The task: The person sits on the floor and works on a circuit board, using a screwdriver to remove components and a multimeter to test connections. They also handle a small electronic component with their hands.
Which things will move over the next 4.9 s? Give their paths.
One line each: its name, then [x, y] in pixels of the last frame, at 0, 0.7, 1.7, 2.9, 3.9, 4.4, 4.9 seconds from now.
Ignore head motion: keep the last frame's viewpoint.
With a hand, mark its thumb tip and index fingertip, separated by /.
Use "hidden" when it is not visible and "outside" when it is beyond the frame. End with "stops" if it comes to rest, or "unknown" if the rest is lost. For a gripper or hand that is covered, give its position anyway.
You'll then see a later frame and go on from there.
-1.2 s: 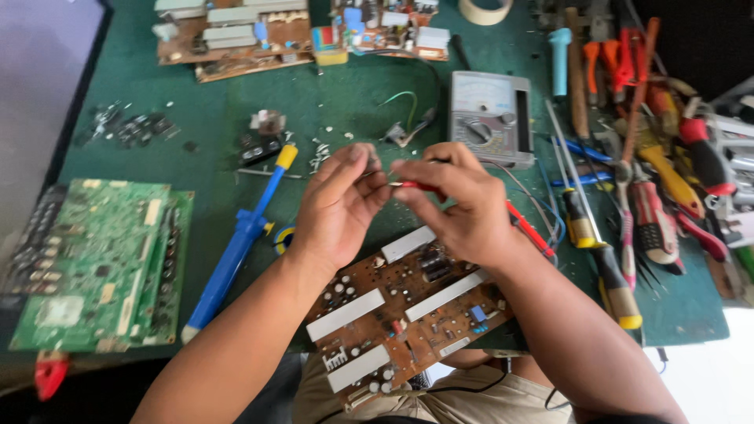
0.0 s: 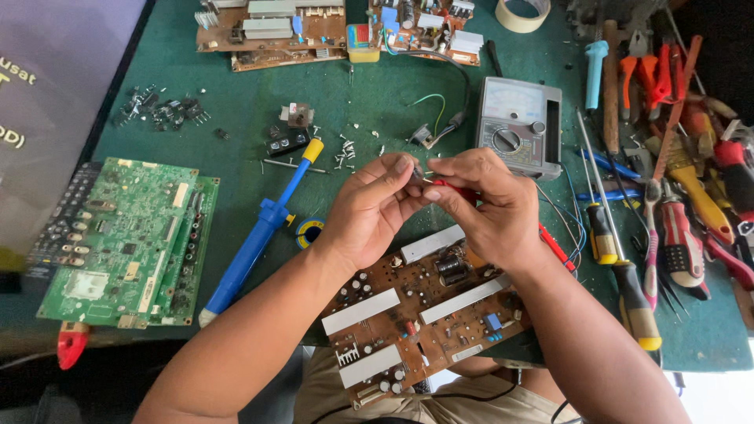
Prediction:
small black transistor: [416, 174] [422, 175] [414, 158] [417, 161] [415, 169] stops
left hand: [407, 170]/[414, 171] [413, 174]/[420, 176] [411, 168]/[407, 152] [413, 174]/[410, 160] [408, 166]/[418, 162] [413, 169]/[421, 169] [413, 168]/[421, 171]

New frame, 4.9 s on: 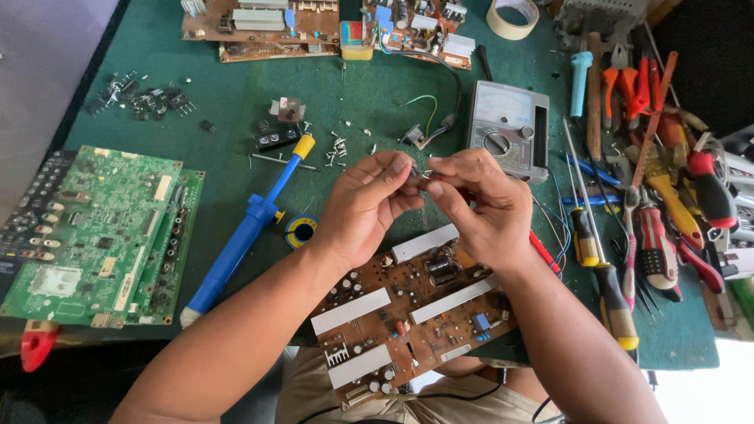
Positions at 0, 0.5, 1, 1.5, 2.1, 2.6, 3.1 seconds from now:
small black transistor: [413, 172] [413, 172] [412, 174] [414, 171] [413, 173] [397, 166] hidden
red and black multimeter probes: [459, 190] [453, 191] [457, 192] [457, 189] [456, 191] [454, 184] [501, 142]
left hand: [407, 168]/[414, 172] [408, 168]/[417, 172] [410, 171]/[418, 174] [409, 170]/[415, 170] [408, 170]/[414, 172] [395, 173]/[400, 170] [319, 121]/[312, 109]
right hand: [434, 190]/[436, 166] [429, 196]/[429, 172] [434, 190]/[435, 169] [432, 191]/[432, 169] [430, 191]/[433, 171] [428, 189]/[436, 169] [488, 146]/[502, 131]

